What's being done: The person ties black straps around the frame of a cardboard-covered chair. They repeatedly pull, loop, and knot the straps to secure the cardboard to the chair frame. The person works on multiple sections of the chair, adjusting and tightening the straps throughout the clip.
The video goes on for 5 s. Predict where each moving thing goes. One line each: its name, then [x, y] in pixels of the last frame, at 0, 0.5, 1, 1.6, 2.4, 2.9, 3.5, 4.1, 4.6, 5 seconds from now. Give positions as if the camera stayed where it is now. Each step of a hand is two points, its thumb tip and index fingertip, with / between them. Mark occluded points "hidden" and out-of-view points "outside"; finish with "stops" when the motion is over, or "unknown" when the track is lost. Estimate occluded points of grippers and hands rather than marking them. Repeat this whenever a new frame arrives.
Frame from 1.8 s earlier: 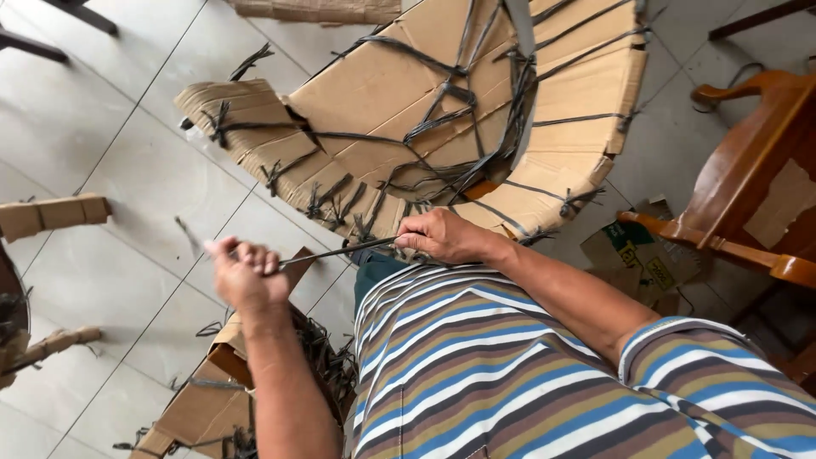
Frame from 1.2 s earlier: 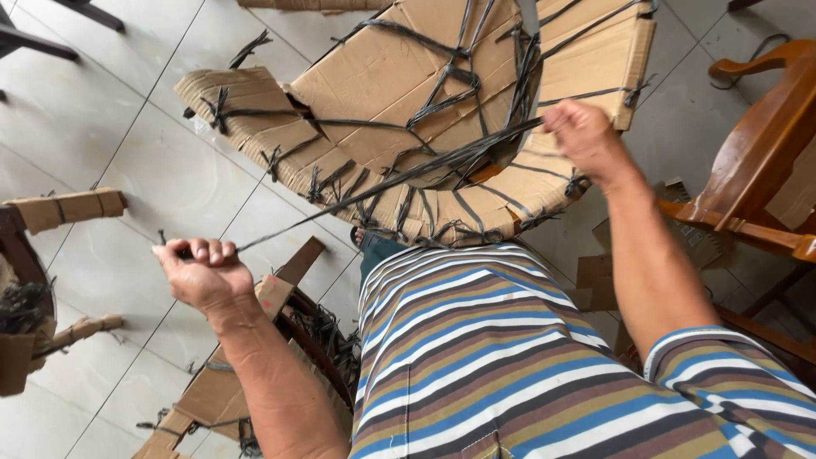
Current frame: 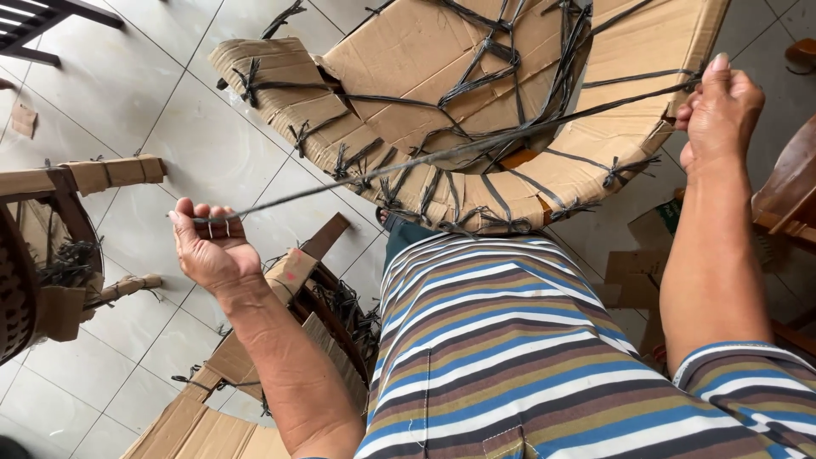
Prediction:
black plastic strap: [446, 153] [375, 170] [357, 175] [343, 188] [373, 124] [387, 136] [349, 109] [341, 158] [304, 166] [282, 160]
left hand: [172, 212]/[185, 202] [226, 192]/[238, 207] [314, 171]/[333, 164] [287, 196]/[290, 211] [352, 185]/[341, 186] [361, 152]/[359, 157] [268, 166]/[283, 168] [313, 152]/[328, 158] [318, 158]/[328, 163] [295, 147]/[309, 144]
right hand: [721, 54]/[701, 84] [585, 59]/[604, 25] [378, 168]/[369, 172] [379, 181]/[377, 179] [382, 120]/[386, 124] [376, 130]/[374, 135] [382, 99]/[387, 114] [360, 144]/[372, 151] [287, 161]/[301, 163] [269, 137]/[273, 149]

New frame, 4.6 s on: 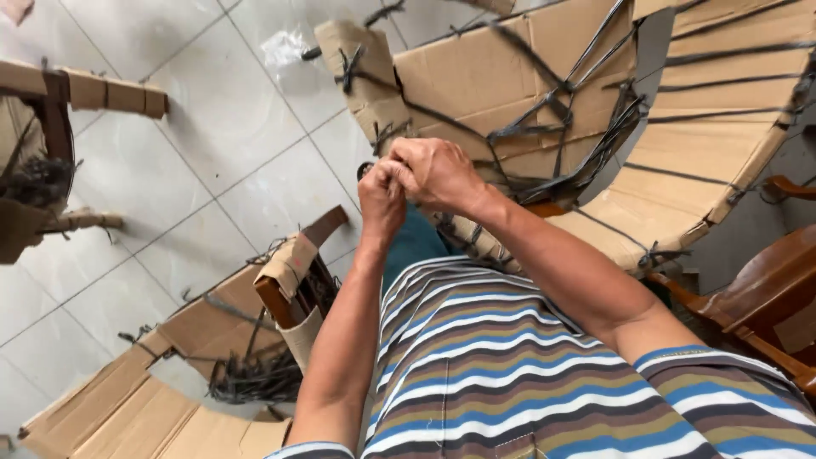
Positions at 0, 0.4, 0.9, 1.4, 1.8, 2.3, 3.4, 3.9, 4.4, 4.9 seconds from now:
black plastic strap: [389, 170] [374, 159] [403, 143] [389, 157] [390, 158] [392, 159] [385, 153] [402, 145] [389, 151] [387, 158]
left hand: [398, 164]/[403, 170] [385, 149]/[395, 149] [384, 151]/[388, 153] [384, 151]/[392, 163] [382, 149]/[387, 156] [386, 151]/[391, 161] [384, 154]/[391, 163] [370, 147]/[390, 156] [378, 146]/[391, 158] [373, 143]/[382, 162]
right hand: [387, 163]/[396, 168] [380, 136]/[379, 149] [431, 104]/[424, 116] [395, 161]/[377, 125] [394, 164]/[397, 155] [401, 149]/[400, 143] [394, 157]/[391, 156] [427, 144]/[432, 153] [397, 163]/[381, 131] [384, 164]/[389, 145]

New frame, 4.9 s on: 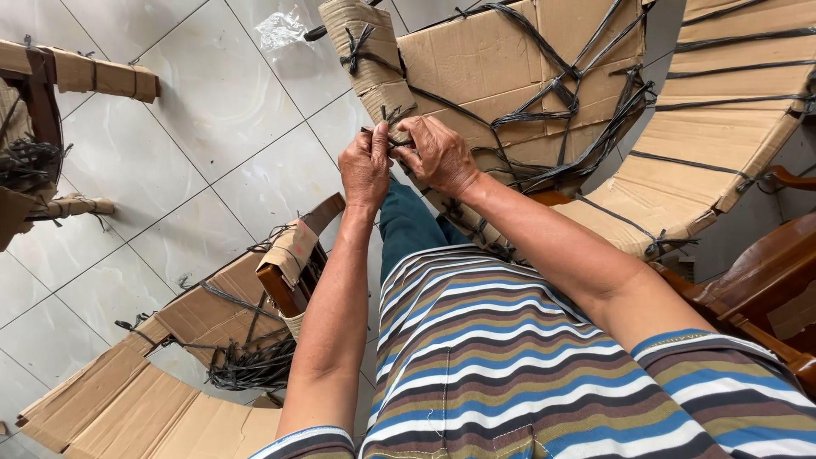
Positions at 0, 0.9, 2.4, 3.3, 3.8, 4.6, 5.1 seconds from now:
black plastic strap: [395, 140] [397, 148] [406, 141] [416, 131] [418, 131] [384, 128] [388, 122]
left hand: [381, 124]/[390, 145] [391, 119]/[381, 118] [375, 163]/[376, 164] [374, 162]/[378, 166] [407, 138]/[406, 132] [394, 127]/[397, 127] [398, 147]/[366, 106]
right hand: [393, 146]/[398, 127] [405, 148]/[412, 155] [435, 127]/[440, 133] [465, 95]/[466, 115] [436, 116]/[446, 126] [404, 128]/[403, 131] [398, 131]/[395, 123]

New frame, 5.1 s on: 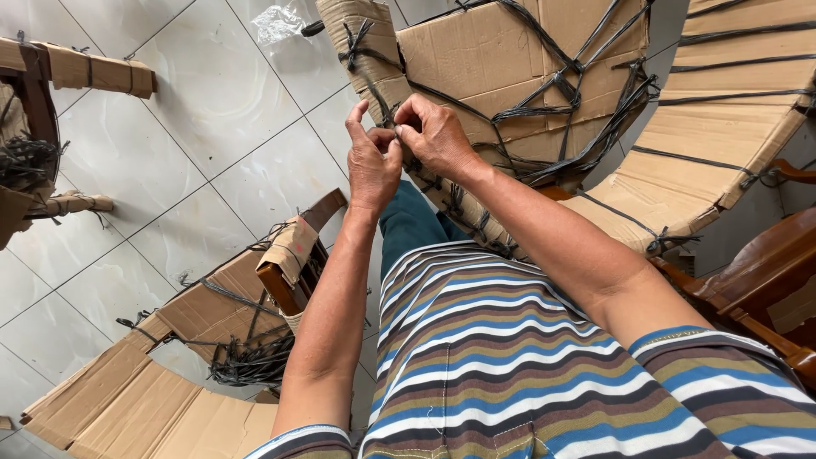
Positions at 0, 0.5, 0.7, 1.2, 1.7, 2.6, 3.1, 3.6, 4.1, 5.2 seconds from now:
black plastic strap: [388, 120] [388, 125] [390, 127] [396, 142] [397, 145] [405, 133] stops
left hand: [398, 145]/[365, 104] [393, 148]/[371, 107] [388, 148]/[376, 112] [398, 149]/[394, 143] [392, 161]/[390, 160] [352, 249]/[353, 253] [386, 231]/[385, 237] [446, 201]/[418, 192] [440, 211]/[408, 203] [433, 184]/[406, 197]
right hand: [398, 129]/[394, 121] [399, 137]/[395, 137] [401, 138]/[402, 139] [399, 140]/[397, 146] [405, 127]/[401, 127] [582, 144]/[575, 140] [641, 132]/[614, 146] [644, 197]/[632, 200] [616, 201]/[611, 199] [512, 164]/[498, 158]

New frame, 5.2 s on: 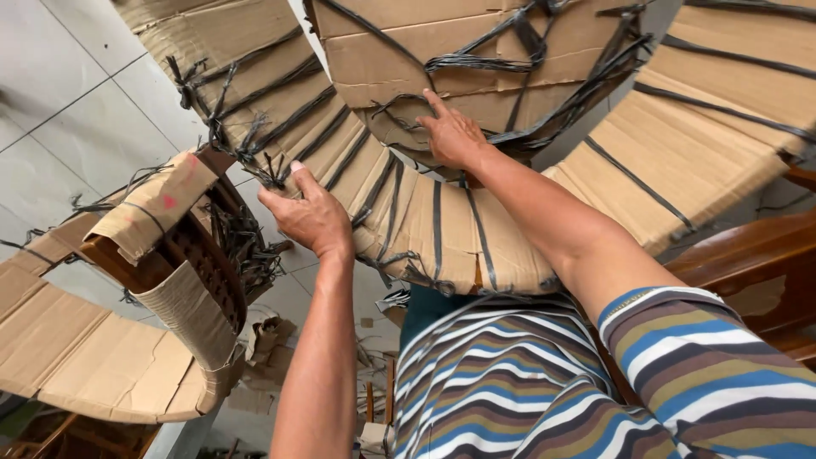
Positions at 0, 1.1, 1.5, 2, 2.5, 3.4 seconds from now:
black plastic strap: [408, 117] [495, 236] [389, 352] [431, 352] [547, 385] [609, 349]
left hand: [297, 167]/[264, 178] [304, 172]/[248, 169] [392, 344]/[421, 329] [373, 320]/[409, 302] [525, 401]/[525, 379] [544, 270]/[544, 274]
right hand: [432, 137]/[419, 123] [523, 303]/[500, 251] [393, 382]/[371, 342] [481, 389]/[457, 376] [588, 398]/[571, 387] [612, 364]/[601, 355]

